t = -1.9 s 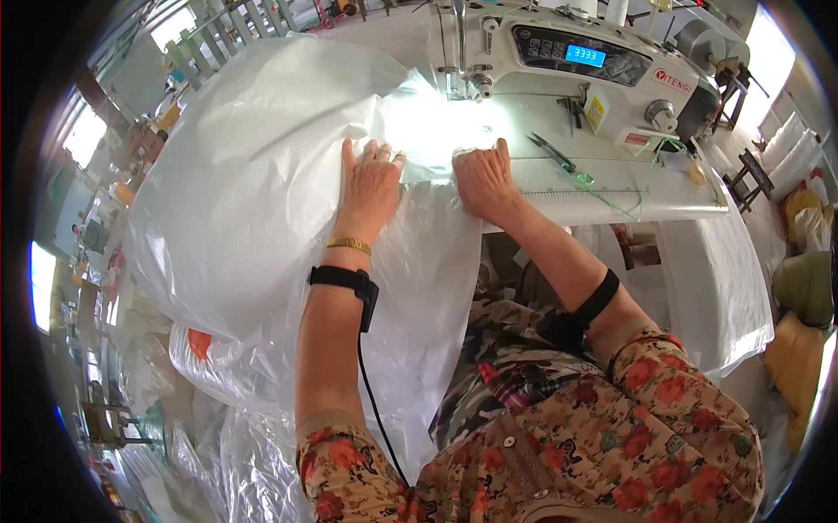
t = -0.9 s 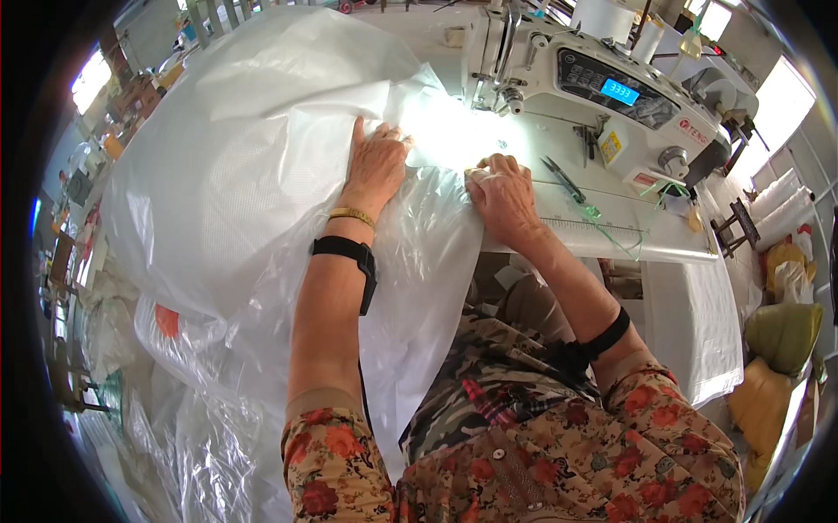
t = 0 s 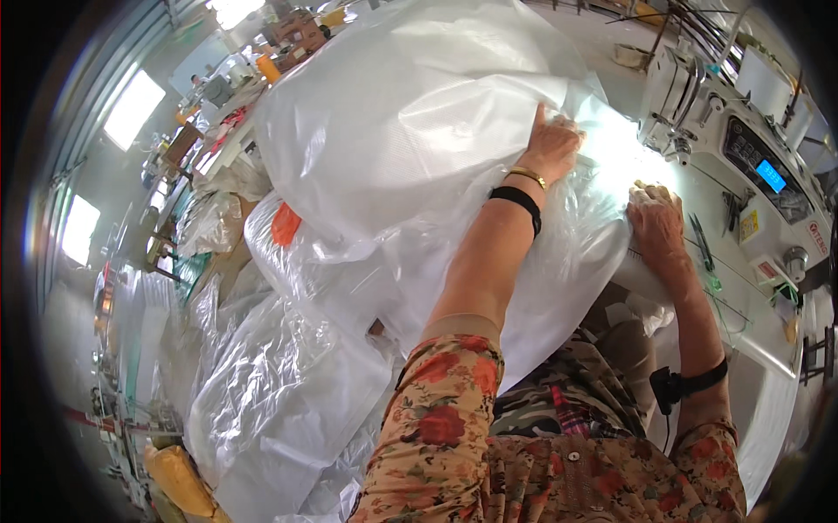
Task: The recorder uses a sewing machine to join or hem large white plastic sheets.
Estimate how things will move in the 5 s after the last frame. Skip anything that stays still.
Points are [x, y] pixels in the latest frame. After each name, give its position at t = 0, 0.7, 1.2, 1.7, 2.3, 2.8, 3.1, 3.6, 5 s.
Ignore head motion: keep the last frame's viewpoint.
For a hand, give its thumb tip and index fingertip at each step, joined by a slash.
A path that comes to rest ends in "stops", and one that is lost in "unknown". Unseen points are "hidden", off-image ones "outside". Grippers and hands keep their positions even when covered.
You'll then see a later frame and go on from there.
large white plastic sheet with clear liner: [445, 157] [457, 137] [485, 143] [484, 150] [485, 155] [489, 161] [490, 162] [481, 157] [490, 259]
left hand: [564, 139]/[578, 135] [548, 140]/[564, 131] [614, 189]/[617, 182] [619, 200]/[615, 183] [608, 186]/[610, 175] [605, 194]/[604, 189] [605, 196]/[604, 192] [609, 184]/[605, 177] [349, 253]/[332, 227]
right hand: [631, 203]/[632, 192] [614, 198]/[620, 193] [614, 207]/[617, 205] [624, 191]/[622, 196] [643, 156]/[644, 156] [644, 153]/[641, 153] [642, 153]/[640, 153] [641, 153]/[637, 158] [660, 378]/[659, 367]

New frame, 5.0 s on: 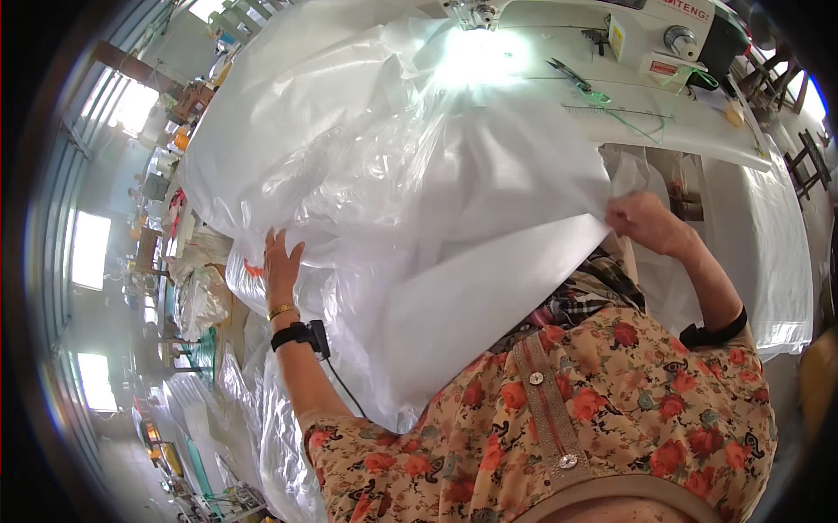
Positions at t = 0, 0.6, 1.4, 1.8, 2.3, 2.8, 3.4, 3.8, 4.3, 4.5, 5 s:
large white plastic sheet with clear liner: [393, 183] [366, 148] [370, 211] [367, 215] [372, 210] [379, 186] [385, 186] [383, 207] [381, 214] [384, 205] [376, 160]
left hand: [300, 240]/[280, 227] [461, 191]/[467, 159] [236, 364]/[231, 362] [441, 277]/[425, 253] [363, 242]/[369, 253] [378, 254]/[373, 238] [371, 234]/[375, 242] [495, 282]/[501, 281] [491, 285]/[501, 281] [483, 279]/[491, 285] [391, 248]/[390, 250]
right hand: [616, 222]/[612, 212] [434, 173]/[424, 170] [467, 259]/[453, 265] [458, 242]/[450, 248] [471, 242]/[474, 253] [469, 250]/[476, 254] [532, 283]/[530, 274] [527, 299]/[525, 288] [504, 328]/[496, 318] [494, 340]/[488, 331] [467, 178]/[471, 153]

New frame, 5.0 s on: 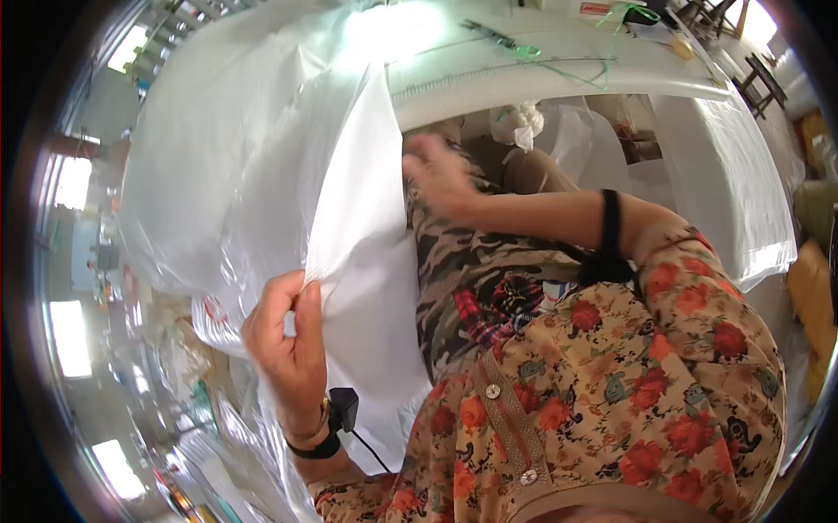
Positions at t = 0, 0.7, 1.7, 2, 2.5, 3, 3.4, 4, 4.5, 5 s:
large white plastic sheet with clear liner: [281, 190] [277, 194] [271, 216] [276, 223] [284, 226] [290, 196] [283, 165] [273, 147] [256, 141] [247, 140]
left hand: [315, 285]/[316, 286] [430, 314]/[430, 309] [398, 320]/[393, 300] [416, 327]/[413, 291] [424, 307]/[402, 276] [501, 264]/[499, 257] [495, 251]/[494, 249] [454, 257]/[459, 244] [411, 179]/[411, 176] [383, 96]/[379, 103]
right hand: [387, 176]/[386, 147] [450, 208]/[437, 203] [404, 58]/[379, 60] [390, 56]/[381, 58] [385, 54]/[378, 54] [393, 58]/[388, 46] [397, 66]/[399, 55] [393, 74]/[396, 58] [386, 94]/[381, 58] [382, 87]/[381, 75]

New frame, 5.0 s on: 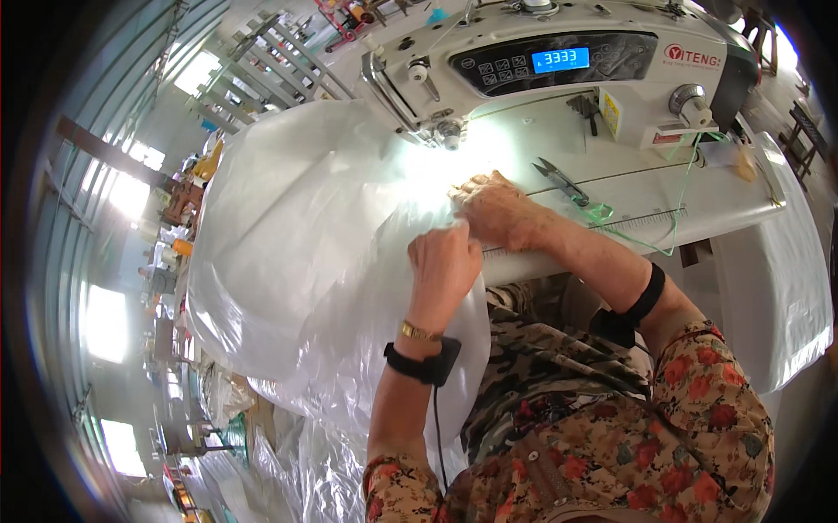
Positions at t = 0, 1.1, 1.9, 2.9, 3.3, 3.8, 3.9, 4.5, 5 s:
large white plastic sheet with clear liner: [334, 261] [374, 350] [404, 371] [425, 354] [440, 400] [440, 378] [437, 377] [433, 383] [417, 344]
left hand: [464, 239]/[460, 245] [528, 404]/[527, 398] [441, 392]/[446, 392] [322, 511]/[327, 507] [327, 510]/[313, 514] [491, 452]/[485, 441] [484, 448]/[479, 438] [509, 432]/[512, 427] [487, 416]/[491, 424]
right hand: [461, 222]/[460, 204] [485, 376]/[488, 356] [523, 379]/[525, 355] [698, 216]/[684, 184] [702, 154]/[684, 144] [681, 165]/[671, 181] [682, 165]/[671, 174] [521, 434]/[525, 426] [518, 416]/[510, 416]

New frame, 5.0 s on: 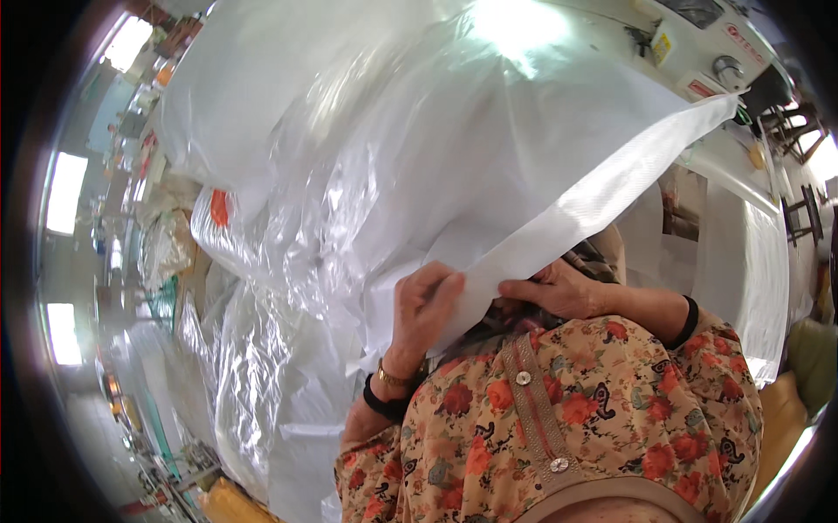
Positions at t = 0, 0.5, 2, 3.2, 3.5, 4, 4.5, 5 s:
large white plastic sheet with clear liner: [406, 163] [382, 106] [324, 78] [346, 111] [338, 102] [351, 100] [364, 109] [371, 124]
left hand: [464, 277]/[464, 291] [418, 225]/[420, 215] [337, 142]/[329, 134] [446, 204]/[437, 183] [409, 129]/[400, 121] [436, 148]/[423, 140] [458, 190]/[460, 193] [477, 208]/[479, 212]
right hand: [502, 285]/[489, 287] [529, 100]/[515, 78] [425, 171]/[423, 126] [523, 179]/[542, 166] [516, 185]/[538, 170] [501, 208]/[492, 215] [490, 231]/[480, 231] [481, 267]/[489, 267]

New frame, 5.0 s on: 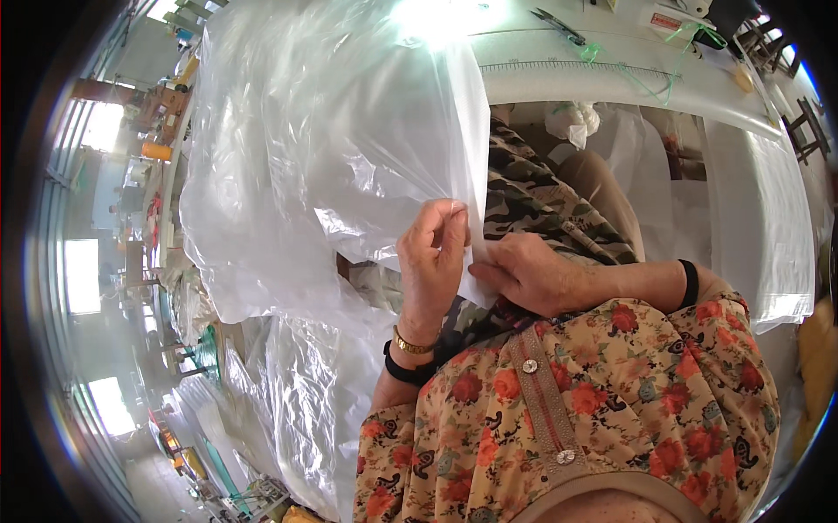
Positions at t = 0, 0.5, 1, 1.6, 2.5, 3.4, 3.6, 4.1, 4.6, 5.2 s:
large white plastic sheet with clear liner: [334, 157] [333, 168] [324, 130] [315, 157] [328, 162] [320, 90] [310, 92] [315, 117] [315, 122] [322, 122]
left hand: [457, 211]/[461, 214] [453, 223]/[449, 225] [352, 226]/[350, 222] [456, 268]/[459, 264] [476, 273]/[475, 235] [455, 160]/[463, 158] [446, 111]/[452, 113] [548, 143]/[556, 97] [419, 215]/[403, 194] [492, 270]/[480, 262]
right hand: [475, 269]/[485, 265] [466, 306]/[481, 298] [441, 135]/[443, 129] [473, 205]/[457, 203] [457, 47]/[454, 46] [446, 52]/[454, 30] [441, 55]/[450, 33] [436, 42]/[440, 25] [471, 92]/[493, 108] [475, 110]/[472, 125]

